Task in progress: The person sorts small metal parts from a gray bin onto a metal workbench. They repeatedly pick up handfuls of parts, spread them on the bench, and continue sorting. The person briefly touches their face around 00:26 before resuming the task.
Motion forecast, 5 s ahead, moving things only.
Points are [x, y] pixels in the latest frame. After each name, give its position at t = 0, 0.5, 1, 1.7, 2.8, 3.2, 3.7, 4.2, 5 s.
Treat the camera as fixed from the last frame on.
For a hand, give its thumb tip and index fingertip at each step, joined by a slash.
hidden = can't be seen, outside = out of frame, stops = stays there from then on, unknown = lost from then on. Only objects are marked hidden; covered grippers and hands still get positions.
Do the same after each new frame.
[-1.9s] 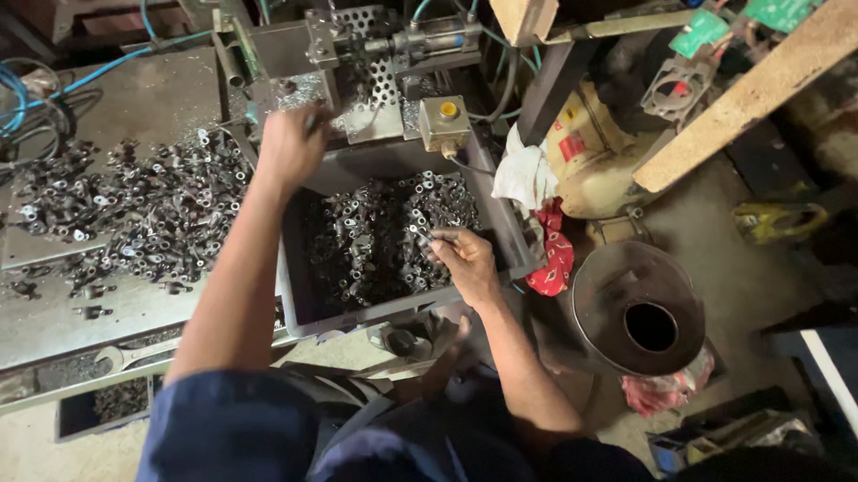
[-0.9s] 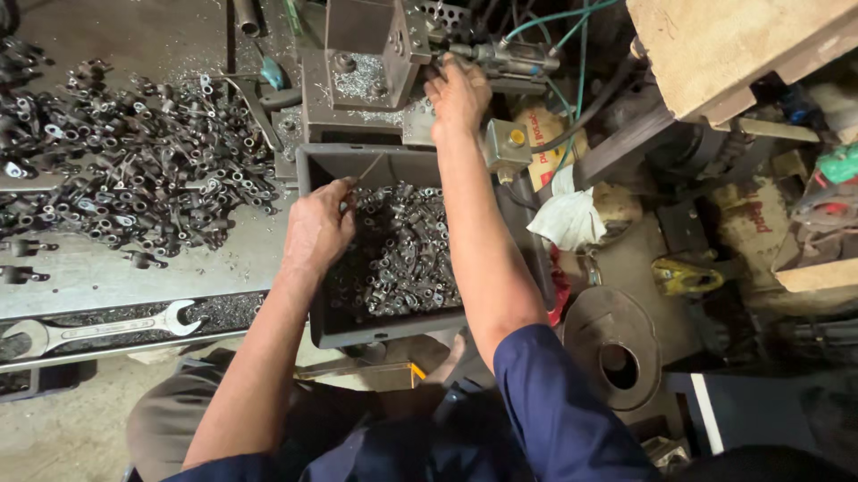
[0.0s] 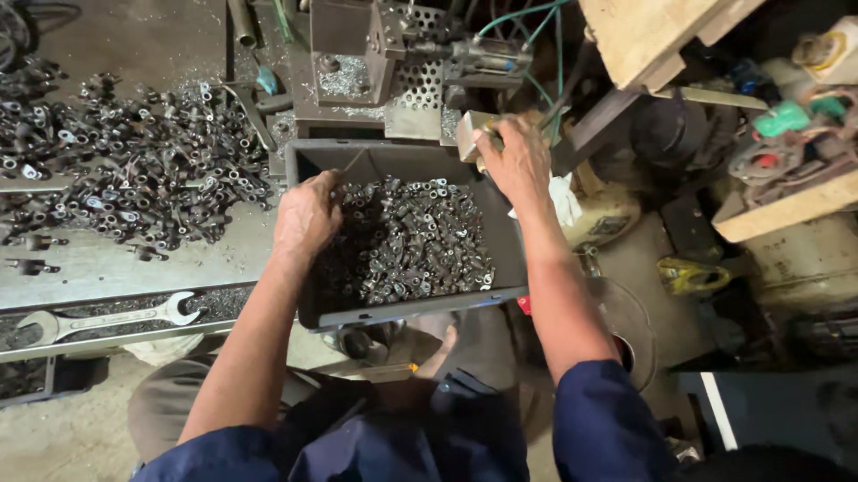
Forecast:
thin metal pick tool: [347, 167] [347, 166] [227, 213] [176, 233] [437, 251] [399, 239] [410, 71] [385, 115] [354, 171]
small metal eyelet part: hidden hidden hidden [185, 248] [441, 252] [510, 226] [510, 234] [500, 230] [422, 105]
left hand: [337, 193]/[338, 174] [340, 202]/[342, 179] [233, 214]/[225, 200] [198, 237]/[192, 234] [424, 282]/[434, 248] [402, 253]/[397, 234] [404, 72]/[408, 70] [409, 44]/[403, 47] [340, 194]/[344, 175]
right hand: [478, 137]/[495, 124] [420, 231]/[439, 189] [408, 267]/[417, 239] [405, 268]/[439, 225] [431, 260]/[435, 238] [500, 237]/[513, 224] [503, 242]/[512, 230] [504, 241]/[507, 232] [434, 98]/[433, 99]

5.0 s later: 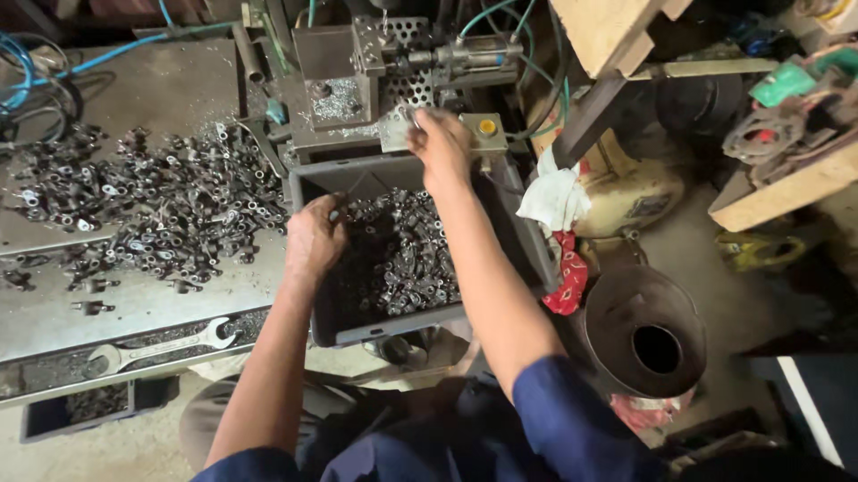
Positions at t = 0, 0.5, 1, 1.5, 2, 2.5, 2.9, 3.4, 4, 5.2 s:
thin metal pick tool: [350, 191] [348, 186] [347, 185] [346, 184] [346, 185] [343, 190] [334, 194] [173, 273] hidden [439, 272]
small metal eyelet part: [409, 118] [428, 107] [405, 71] [404, 68] [399, 61] stops
small metal eyelet part: hidden hidden hidden hidden hidden hidden hidden hidden [227, 268] [466, 263]
left hand: [339, 215]/[341, 197] [333, 215]/[337, 194] [332, 215]/[336, 192] [332, 214]/[335, 191] [332, 215]/[335, 192] [331, 220]/[333, 194] [331, 216]/[337, 194] [182, 279]/[178, 269] [223, 270]/[224, 257] [459, 274]/[456, 261]
right hand: [420, 109]/[419, 110] [433, 96]/[435, 94] [407, 53]/[411, 56] [410, 57]/[412, 57] [397, 63]/[397, 58] [468, 140]/[480, 114] [470, 174]/[495, 138] [443, 265]/[448, 251] [440, 265]/[445, 251] [470, 267]/[464, 250]

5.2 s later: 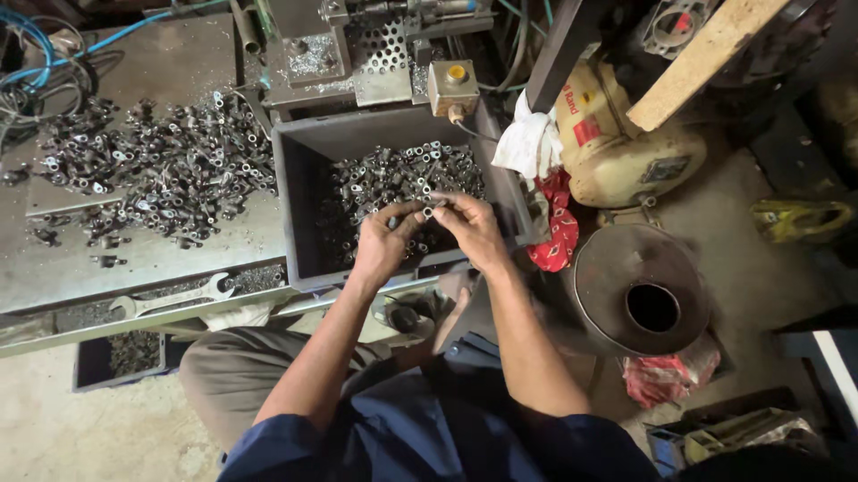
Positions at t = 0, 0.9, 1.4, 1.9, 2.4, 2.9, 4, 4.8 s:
thin metal pick tool: [402, 216] [366, 206] [331, 54] [325, 55] [320, 56] [316, 57] [308, 136] [305, 137]
small metal eyelet part: [432, 208] [461, 186] [488, 177] [484, 178] [477, 179] [476, 179] [369, 23] [374, 10]
left hand: [421, 216]/[420, 205] [355, 239]/[358, 217] [320, 60]/[332, 49] [354, 44]/[353, 41] [324, 1]/[322, 9] [325, 59]/[329, 54] [300, 162]/[301, 137] [302, 166]/[300, 139]
right hand: [438, 213]/[432, 197] [455, 201]/[457, 184] [495, 184]/[497, 177] [494, 183]/[494, 176] [487, 185]/[487, 177] [487, 185]/[488, 176] [373, 10]/[378, 11] [420, 89]/[432, 58]

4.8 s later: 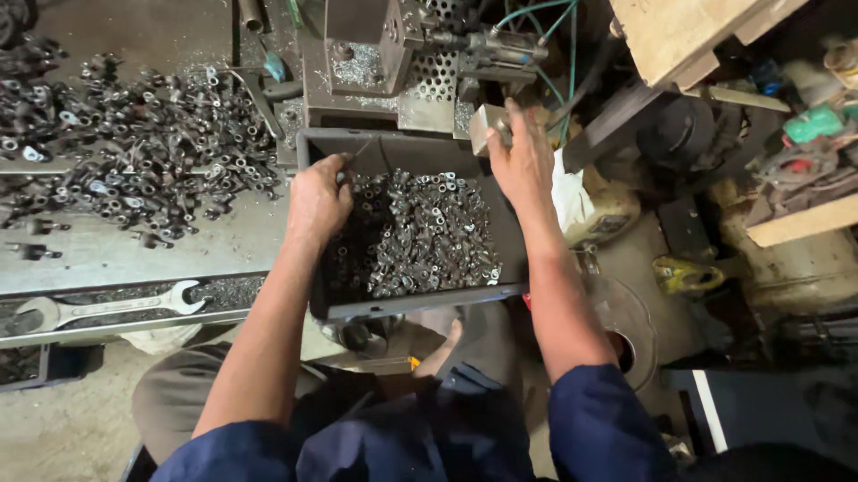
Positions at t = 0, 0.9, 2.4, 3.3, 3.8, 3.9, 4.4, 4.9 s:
thin metal pick tool: [355, 155] hidden [457, 242] [389, 245] [403, 111] [420, 63] [428, 44] [375, 166]
small metal eyelet part: hidden hidden [475, 233] [514, 229] [524, 225] [527, 225] [516, 224] [480, 177]
left hand: [345, 185]/[349, 156] [204, 209]/[213, 198] [474, 241]/[467, 228] [394, 263]/[391, 236] [408, 113]/[416, 104] [421, 70]/[427, 59] [427, 54]/[427, 49] [356, 191]/[359, 176]
right hand: [490, 135]/[508, 109] [448, 249]/[454, 231] [465, 248]/[469, 221] [507, 235]/[516, 220] [519, 235]/[524, 218] [524, 235]/[530, 219] [524, 234]/[524, 228] [495, 185]/[491, 178]

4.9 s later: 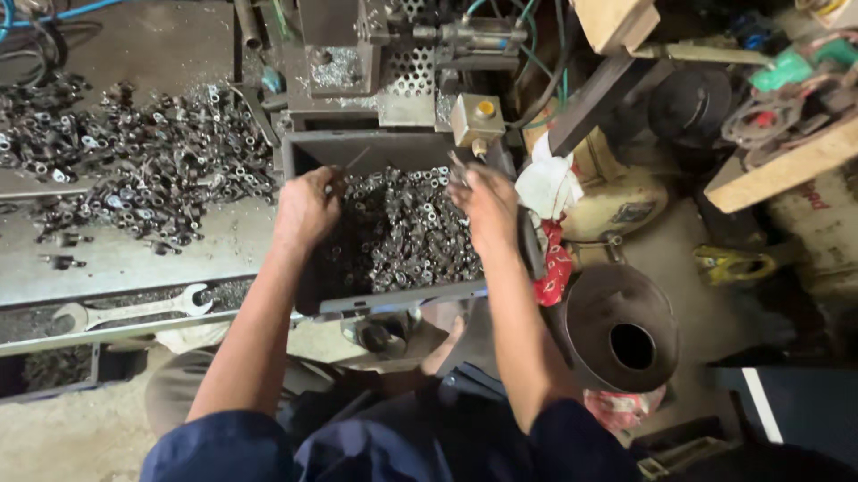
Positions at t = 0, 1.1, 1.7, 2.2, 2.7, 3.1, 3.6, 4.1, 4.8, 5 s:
thin metal pick tool: [351, 163] [336, 155] [337, 157] [301, 171] [209, 196] [140, 214] [161, 234] [183, 229] [260, 218] [427, 196]
small metal eyelet part: [456, 167] [412, 34] stops
small metal eyelet part: hidden hidden hidden hidden hidden hidden hidden [193, 242] [267, 214] [432, 224]
left hand: [333, 189]/[336, 175] [324, 181]/[325, 158] [324, 188]/[329, 161] [301, 175]/[302, 162] [149, 226]/[155, 226] [153, 246]/[164, 238] [165, 261]/[175, 249] [196, 257]/[203, 247] [269, 227]/[264, 211] [419, 240]/[419, 220]
right hand: [472, 174]/[468, 167] [417, 91]/[426, 66] [465, 124]/[482, 92] [436, 246]/[445, 224] [430, 243]/[437, 225] [427, 243]/[433, 224] [429, 247]/[436, 226] [437, 247]/[445, 226] [453, 248]/[462, 226] [452, 249]/[462, 220]

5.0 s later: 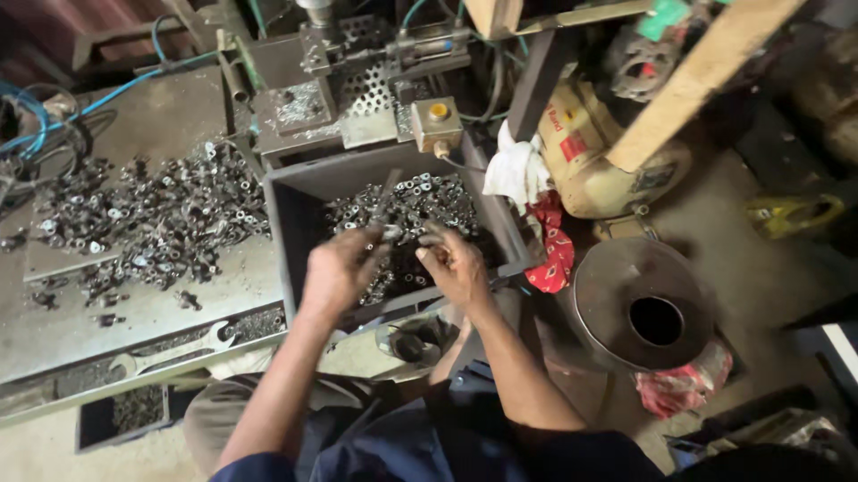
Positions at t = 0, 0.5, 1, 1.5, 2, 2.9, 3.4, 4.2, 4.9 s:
thin metal pick tool: [382, 208] [426, 238] [388, 219] [353, 201] [322, 185] [300, 179] [298, 181] [171, 279] [167, 315]
small metal eyelet part: [390, 233] [440, 240] [422, 250] [420, 251] [426, 236] [351, 68] [354, 59] stops
left hand: [382, 250]/[379, 231] [430, 250]/[431, 235] [319, 84]/[319, 85] [329, 62]/[328, 62] [309, 204]/[307, 197] [293, 197]/[291, 188] [292, 200]/[290, 190] [174, 278]/[175, 265] [178, 301]/[173, 298]
right hand: [422, 253]/[428, 223] [440, 248]/[438, 235] [437, 251]/[433, 240] [436, 250]/[436, 243] [431, 236]/[432, 230] [336, 48]/[343, 52] [415, 123]/[421, 101] [381, 266]/[383, 247] [383, 266]/[386, 251]

